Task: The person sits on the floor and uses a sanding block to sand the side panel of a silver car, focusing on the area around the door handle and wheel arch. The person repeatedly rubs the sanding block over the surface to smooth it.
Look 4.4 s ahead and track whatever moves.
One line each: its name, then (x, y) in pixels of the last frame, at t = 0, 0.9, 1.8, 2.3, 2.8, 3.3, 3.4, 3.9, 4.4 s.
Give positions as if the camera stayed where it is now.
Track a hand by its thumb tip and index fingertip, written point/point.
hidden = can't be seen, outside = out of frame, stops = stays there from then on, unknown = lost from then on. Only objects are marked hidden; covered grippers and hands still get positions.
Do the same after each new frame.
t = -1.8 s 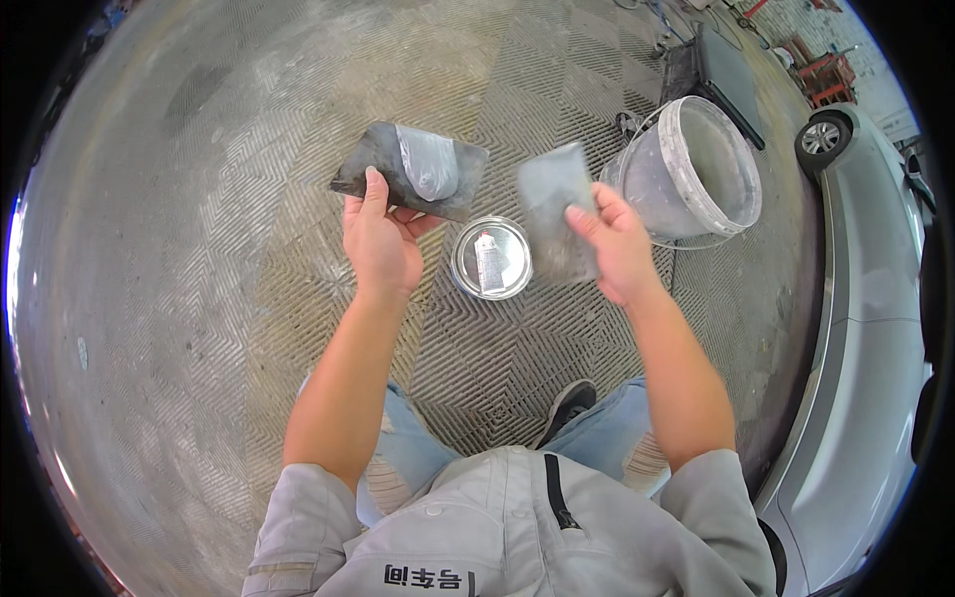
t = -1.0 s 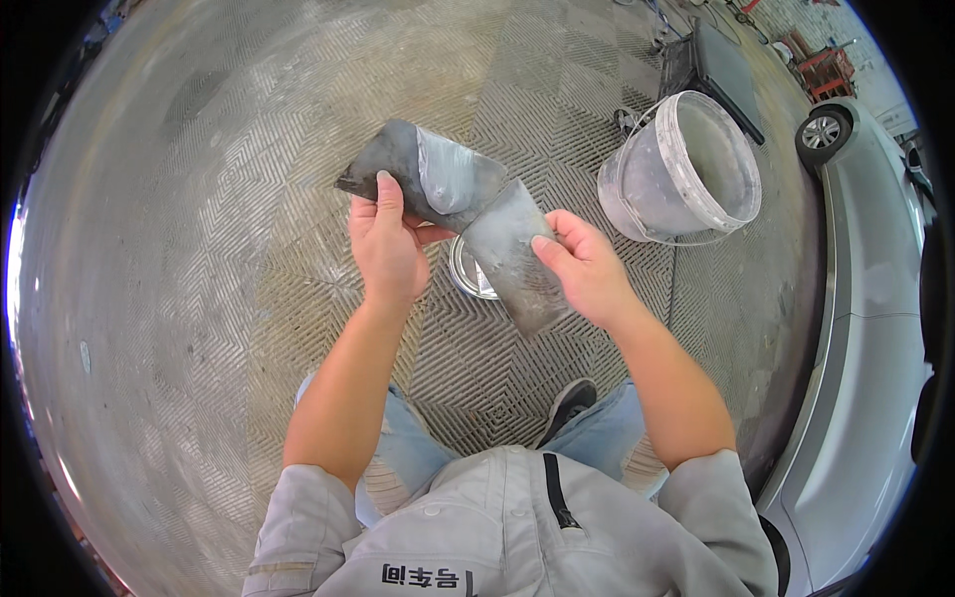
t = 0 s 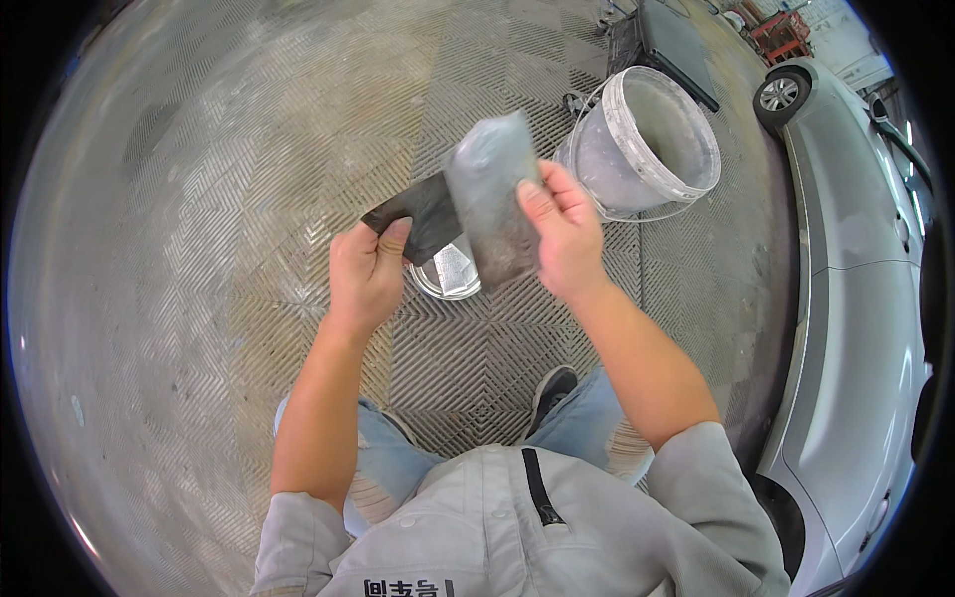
metal plate with grey putty: (418, 213) (398, 205) (385, 190) (400, 204) (416, 216) (378, 209) (326, 223) (384, 300) (433, 222)
thin metal putty spreader: (497, 199) (472, 206) (531, 165) (467, 233) (471, 218) (504, 182) (476, 244) (456, 277) (503, 218)
left hand: (400, 214)/(408, 205) (372, 197)/(392, 191) (348, 192)/(369, 180) (401, 219)/(418, 205) (391, 206)/(414, 201) (346, 197)/(361, 194) (329, 200)/(340, 206) (372, 234)/(390, 247) (400, 219)/(410, 200)
right hand: (528, 183)/(513, 166) (489, 250)/(477, 224) (541, 173)/(530, 154) (485, 221)/(482, 206) (490, 276)/(478, 237) (516, 197)/(505, 176) (497, 231)/(476, 210) (464, 244)/(436, 240) (532, 251)/(523, 224)

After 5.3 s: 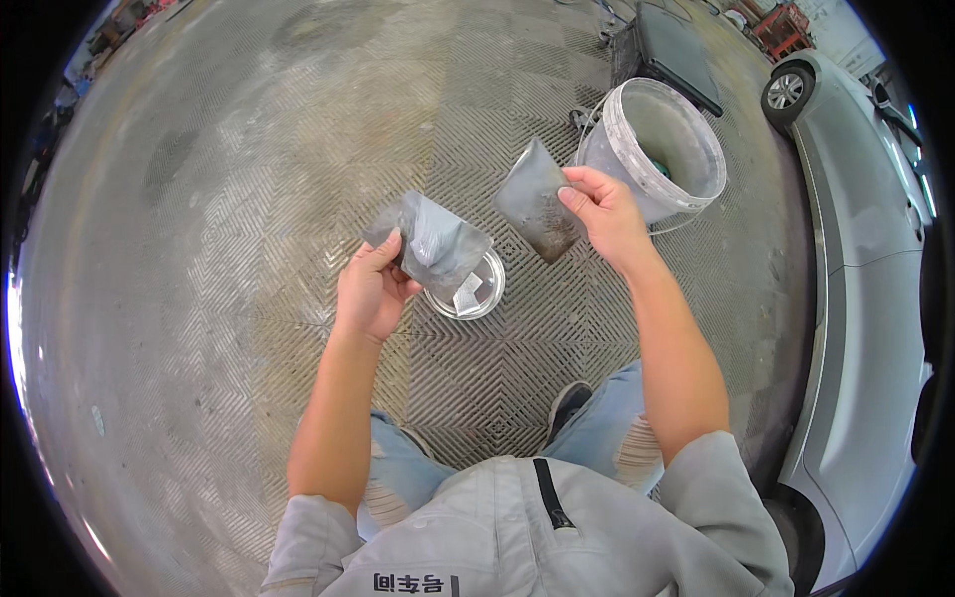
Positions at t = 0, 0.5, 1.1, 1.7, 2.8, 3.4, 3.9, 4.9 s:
metal plate with grey putty: (430, 243) (417, 235) (442, 237) (600, 322) (720, 427) (791, 455) (771, 492) (789, 374)
thin metal putty spreader: (540, 200) (514, 241) (544, 199) (699, 317) (683, 552) (728, 534) outside (827, 477)
left hand: (394, 231)/(405, 227) (384, 230)/(405, 223) (415, 233)/(427, 227) (581, 299)/(590, 303) (722, 416)/(718, 413) (794, 442)/(793, 442) (776, 484)/(773, 485) (790, 361)/(788, 363)
right hand: (559, 191)/(548, 177) (517, 231)/(499, 220) (554, 203)/(552, 189) (675, 348)/(718, 334) (683, 565)/(688, 562) (728, 547)/(725, 544) outside (830, 485)/(833, 481)

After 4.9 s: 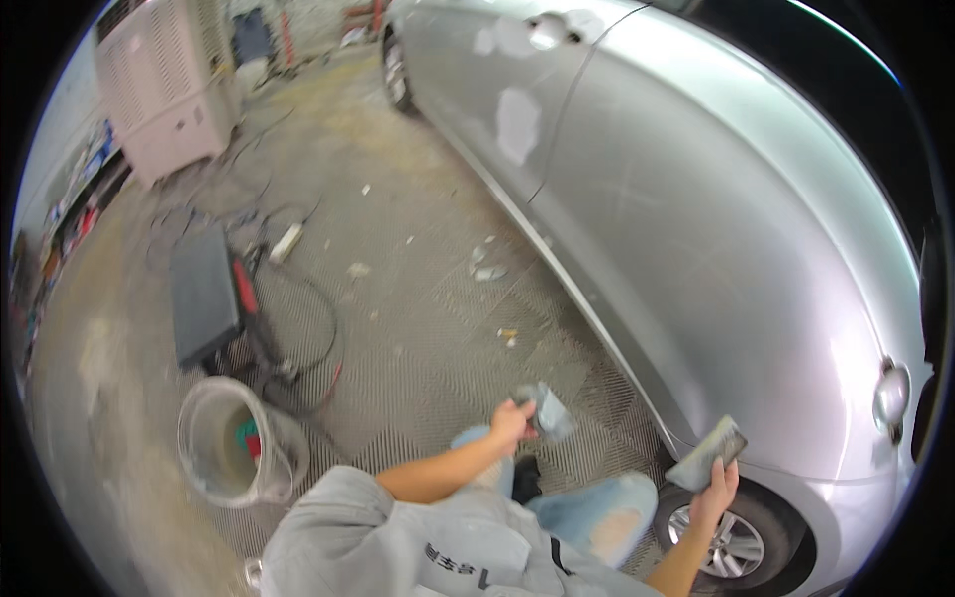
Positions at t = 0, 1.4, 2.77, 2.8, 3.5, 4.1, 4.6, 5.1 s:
metal plate with grey putty: (546, 412) (459, 84) (530, 97) (529, 97) (518, 80) (483, 130) stops
thin metal putty spreader: (706, 454) (621, 137) (521, 105) (521, 105) (584, 38) (595, 32) (594, 36) (611, 31)
left hand: (533, 403)/(535, 403) (448, 79)/(453, 84) (524, 89)/(531, 95) (524, 90)/(531, 95) (506, 71)/(517, 74) (478, 119)/(485, 124) stops
right hand: (718, 460)/(723, 444) (630, 135)/(633, 137) (522, 120)/(525, 101) (520, 120)/(523, 101) (591, 54)/(586, 41) (604, 42)/(598, 26) (600, 48)/(596, 31) (613, 47)/(613, 30)

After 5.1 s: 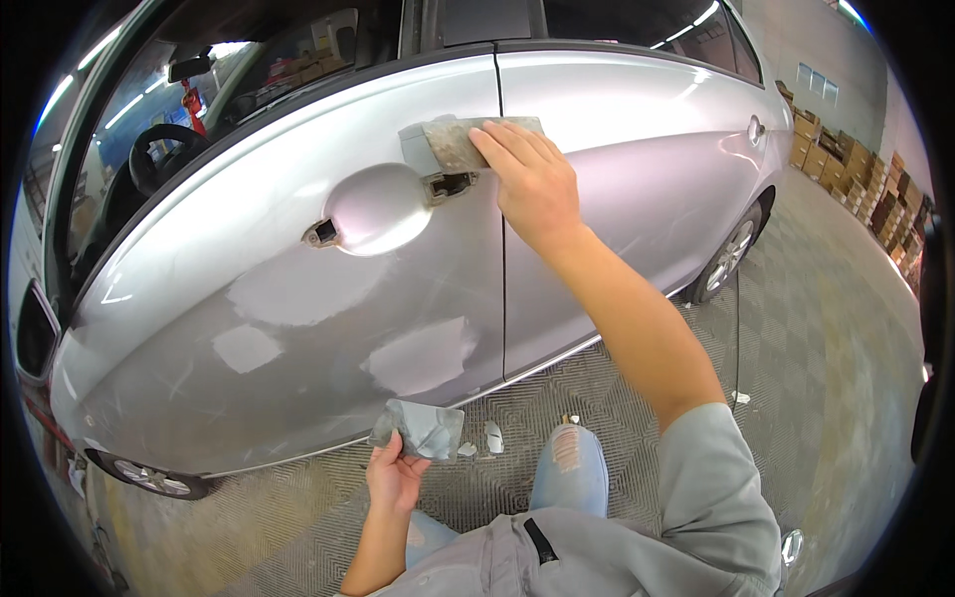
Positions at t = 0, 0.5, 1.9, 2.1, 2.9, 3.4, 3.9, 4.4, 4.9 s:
metal plate with grey putty: (418, 428) (419, 435) (396, 358) (392, 365) (387, 378) (404, 372) (400, 341) (389, 371) (410, 365)
thin metal putty spreader: (472, 143) (480, 147) (462, 108) (422, 110) (433, 166) (562, 199) (495, 337) (481, 100) (491, 202)
left hand: (393, 433)/(401, 425) (395, 437)/(404, 429) (365, 367)/(374, 348) (363, 375)/(370, 358) (359, 387)/(369, 373) (376, 378)/(385, 363) (368, 351)/(377, 334) (357, 378)/(366, 359) unknown
right hand: (503, 165)/(486, 140) (516, 167)/(497, 141) (509, 122)/(486, 108) (477, 109)/(443, 98) (501, 161)/(444, 153) (560, 226)/(548, 194) (523, 334)/(505, 316) (513, 120)/(503, 107) (522, 211)/(500, 188)

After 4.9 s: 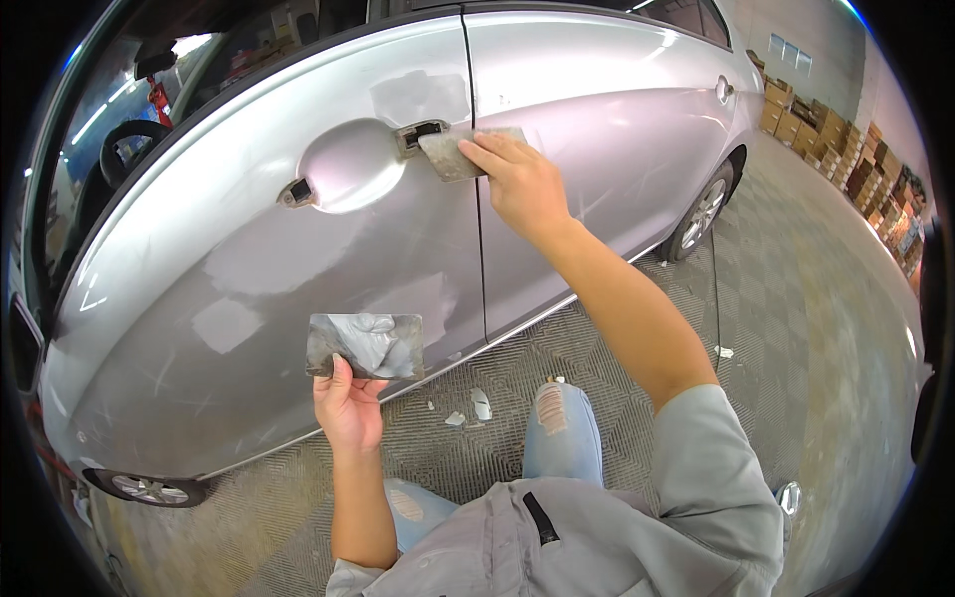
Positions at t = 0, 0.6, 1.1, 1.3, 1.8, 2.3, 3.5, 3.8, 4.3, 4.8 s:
metal plate with grey putty: (393, 324) (418, 315) (406, 326) (417, 325) (445, 325) (454, 354) (404, 379) (400, 344) (413, 370) (415, 368)
thin metal putty spreader: (464, 154) (482, 282) (509, 123) (573, 158) (499, 301) (531, 249) (509, 195) (470, 323) (397, 111) (467, 189)
right hand: (495, 161)/(472, 139) (506, 284)/(491, 274) (552, 135)/(534, 123) (579, 169)/(567, 156) (525, 308)/(521, 301) (539, 235)/(533, 225) (514, 222)/(511, 200) (492, 332)/(476, 319) (454, 93)/(411, 97) (496, 205)/(471, 195)

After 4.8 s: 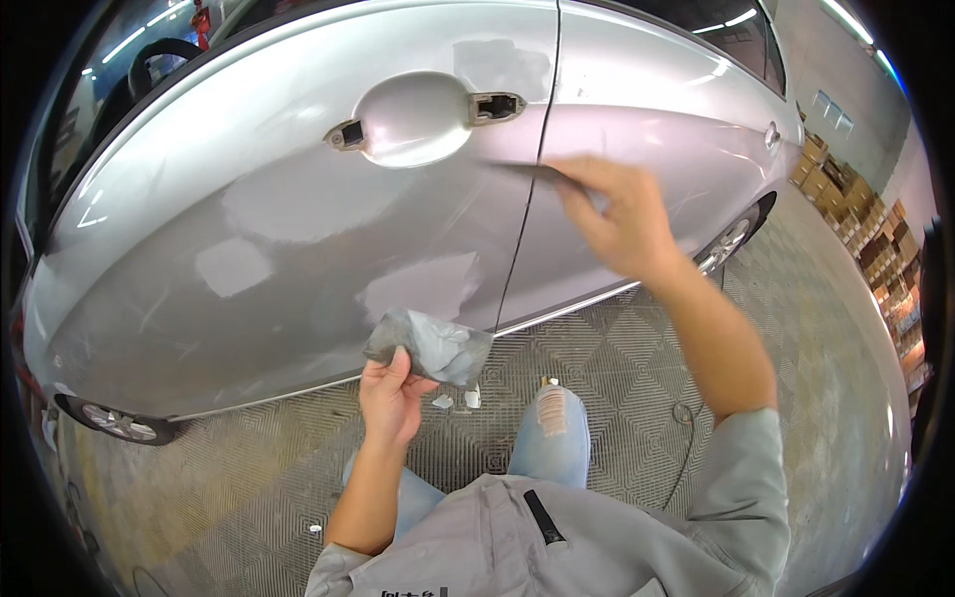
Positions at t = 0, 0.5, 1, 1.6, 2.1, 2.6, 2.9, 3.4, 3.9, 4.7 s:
metal plate with grey putty: (430, 346) (413, 326) (431, 350) (487, 339) (582, 420) (555, 381) (585, 351) (619, 362) (670, 374) (711, 354)
thin metal putty spreader: (534, 172) (512, 140) (487, 90) (558, 337) (614, 421) (584, 369) (650, 359) (661, 340) (660, 366) (781, 385)
left hand: (401, 348)/(407, 334) (383, 333)/(390, 319) (403, 353)/(412, 338) (461, 340)/(468, 330) (565, 407)/(573, 404) (564, 373)/(572, 367) (572, 348)/(579, 342) (610, 369)/(607, 360) (663, 369)/(658, 362) (706, 341)/(707, 343)
right hand: (560, 195)/(538, 179) (556, 168)/(522, 150) (519, 118)/(497, 108) (570, 353)/(560, 335) (630, 416)/(621, 408) (601, 361)/(592, 349) (660, 352)/(654, 343) (679, 341)/(673, 334) (670, 369)/(666, 368) (790, 391)/(790, 390)

